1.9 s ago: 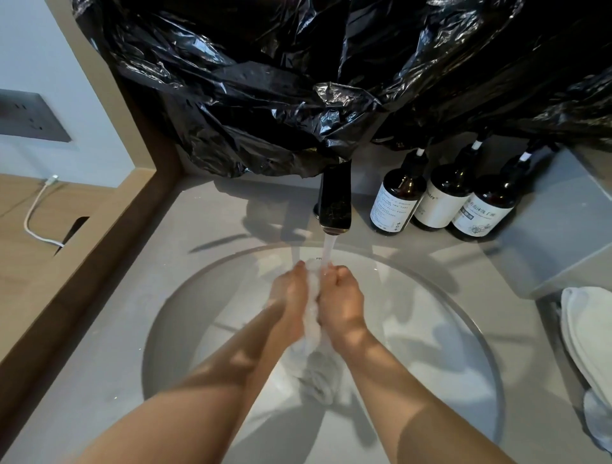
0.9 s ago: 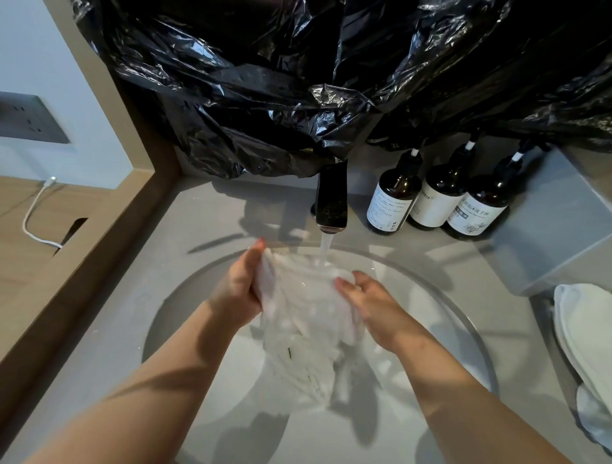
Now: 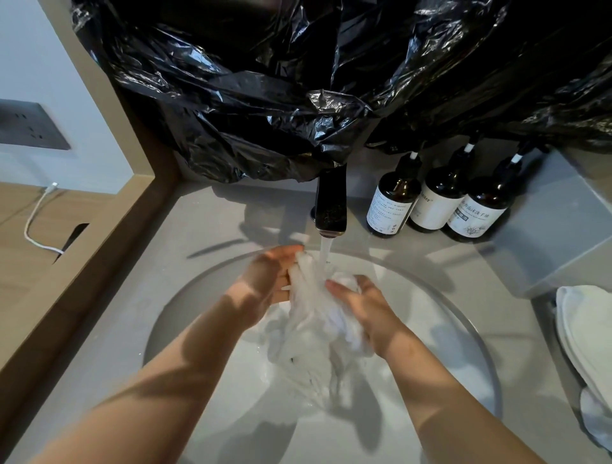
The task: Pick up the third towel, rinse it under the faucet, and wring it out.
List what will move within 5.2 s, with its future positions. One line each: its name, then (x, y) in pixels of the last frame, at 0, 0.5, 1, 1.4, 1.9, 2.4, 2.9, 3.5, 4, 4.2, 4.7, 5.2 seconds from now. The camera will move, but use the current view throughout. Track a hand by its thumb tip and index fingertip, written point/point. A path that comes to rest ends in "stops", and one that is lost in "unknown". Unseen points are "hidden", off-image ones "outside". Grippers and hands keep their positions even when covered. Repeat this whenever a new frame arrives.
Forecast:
wet white towel: (314, 325) (313, 329) (302, 333) (305, 336) (320, 227) (339, 144) (323, 342) (318, 311) (324, 321) (318, 341) (317, 331) (313, 325)
left hand: (298, 253)/(313, 252) (316, 296)/(297, 300) (303, 288)/(299, 289) (287, 296)/(292, 268) (319, 108)/(323, 72) outside (295, 286)/(298, 277) (312, 253)/(328, 264) (313, 241)/(327, 250) (305, 252)/(321, 258) (311, 247)/(328, 265) (283, 235)/(311, 249)
right hand: (324, 279)/(333, 282) (336, 266)/(335, 266) (316, 321)/(326, 310) (333, 299)/(344, 291) (411, 82)/(450, 75) unknown

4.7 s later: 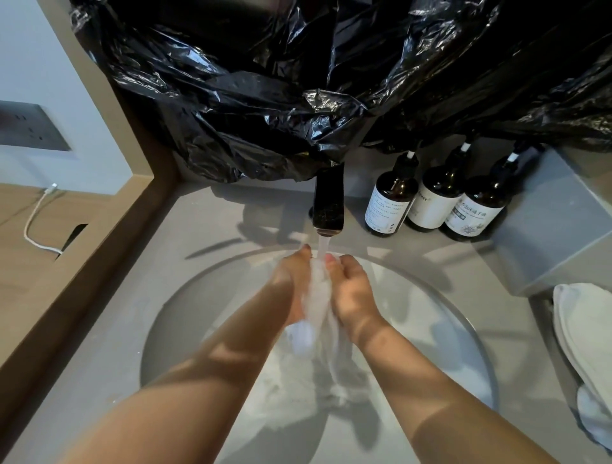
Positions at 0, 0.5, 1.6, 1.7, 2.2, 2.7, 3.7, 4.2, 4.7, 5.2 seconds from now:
wet white towel: (316, 330) (311, 324) (316, 333) (316, 343) (308, 330) (311, 349) (314, 326) (315, 343) (319, 331) (310, 332)
left hand: (309, 246)/(326, 264) (281, 234)/(309, 248) (320, 277)/(337, 300) (314, 291)/(335, 311) (285, 262)/(311, 278) (312, 267)/(323, 280) (288, 263)/(308, 274) (306, 257)/(329, 268) (317, 255)/(327, 275) (294, 256)/(315, 273)
right hand: (325, 249)/(322, 266) (326, 248)/(323, 249) (321, 285)/(317, 304) (322, 297)/(316, 315) (319, 266)/(314, 278) (315, 264)/(306, 279) (332, 262)/(321, 270) (319, 254)/(326, 272) (329, 271)/(314, 279) (317, 260)/(318, 275)

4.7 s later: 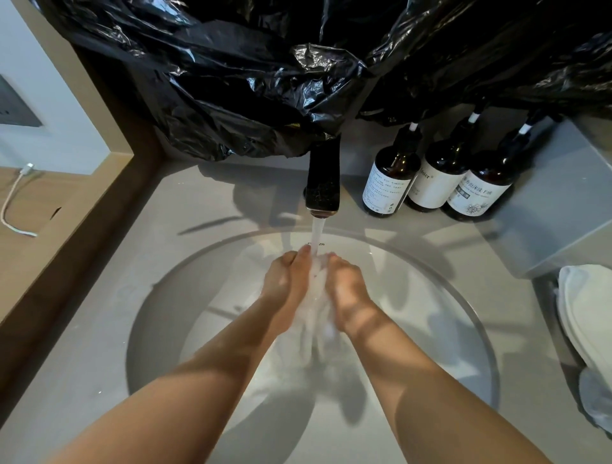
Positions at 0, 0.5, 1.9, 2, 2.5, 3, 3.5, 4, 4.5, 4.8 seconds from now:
wet white towel: (314, 316) (305, 318) (310, 304) (310, 301) (303, 317) (308, 304) (314, 295) (307, 294) (318, 307) (304, 299)
left hand: (311, 238)/(322, 258) (287, 239)/(310, 256) (319, 264)/(330, 263) (308, 253)/(322, 262) (303, 247)/(314, 258) (317, 272)/(328, 264) (289, 232)/(300, 245) (293, 232)/(315, 252) (307, 242)/(325, 252) (293, 234)/(307, 233)
right hand: (325, 254)/(309, 263) (312, 243)/(312, 259) (323, 256)/(321, 268) (316, 247)/(317, 261) (306, 247)/(298, 262) (326, 269)/(317, 272) (340, 246)/(346, 245) (316, 241)/(308, 244) (331, 247)/(308, 259) (318, 254)/(311, 261)

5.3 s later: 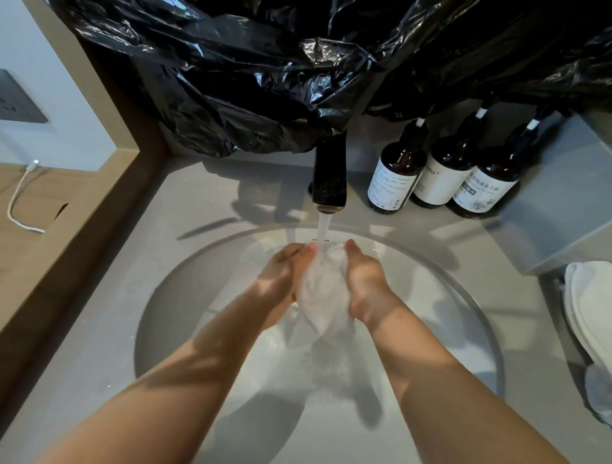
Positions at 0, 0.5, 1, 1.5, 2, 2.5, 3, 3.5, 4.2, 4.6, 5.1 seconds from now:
wet white towel: (322, 297) (312, 298) (320, 296) (301, 290) (318, 297) (312, 297) (318, 294) (313, 305) (318, 301) (308, 287) (305, 286)
left hand: (313, 246)/(325, 255) (302, 231)/(304, 257) (320, 251)/(334, 259) (300, 241)/(310, 254) (311, 244)/(330, 256) (294, 227)/(300, 250) (322, 242)/(331, 252) (304, 251)/(302, 256) (306, 233)/(325, 246) (297, 225)/(316, 240) (294, 243)/(290, 240)
right hand: (342, 239)/(326, 253) (329, 249)/(335, 254) (330, 242)/(327, 241) (298, 250)/(304, 254) (337, 231)/(325, 249) (321, 254)/(319, 253) (333, 238)/(318, 248) (326, 258)/(328, 256) (328, 238)/(319, 249) (313, 242)/(321, 244) (311, 259)/(321, 262)

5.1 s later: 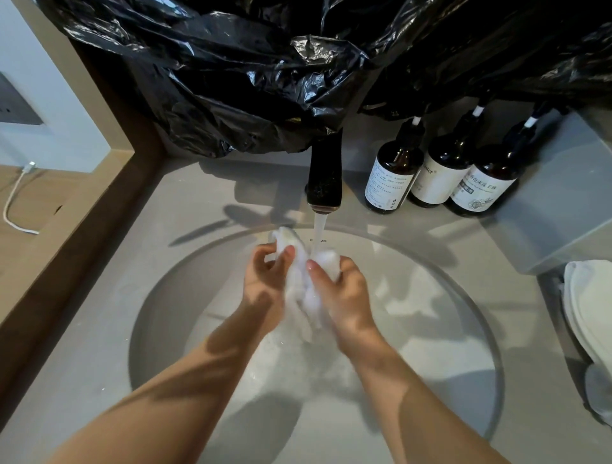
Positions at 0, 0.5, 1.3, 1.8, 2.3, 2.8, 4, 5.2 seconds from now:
wet white towel: (302, 287) (309, 299) (322, 279) (315, 297) (311, 299) (310, 297) (320, 268) (308, 305)
left hand: (290, 243)/(287, 241) (287, 229)/(314, 246) unknown
right hand: (308, 260)/(317, 262) (306, 218)/(308, 238) (346, 262)/(324, 227) (332, 265)/(321, 253) (305, 246)/(320, 248) (318, 243)/(296, 259) (341, 203)/(360, 214) (313, 246)/(303, 259)

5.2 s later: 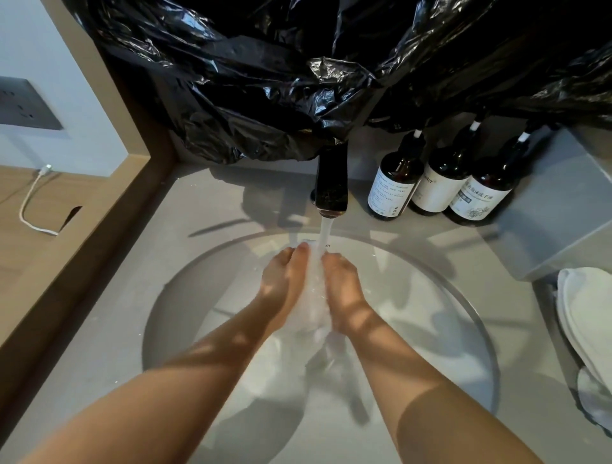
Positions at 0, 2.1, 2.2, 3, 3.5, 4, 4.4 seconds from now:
wet white towel: (313, 306) (298, 293) (305, 295) (308, 321) (308, 304) (314, 320) (313, 312)
right hand: (318, 249)/(309, 262) (279, 265)/(303, 250) (300, 249)/(305, 256) (336, 250)/(309, 271) (305, 220)/(305, 229) (329, 246)/(322, 256) (346, 220)/(353, 233)

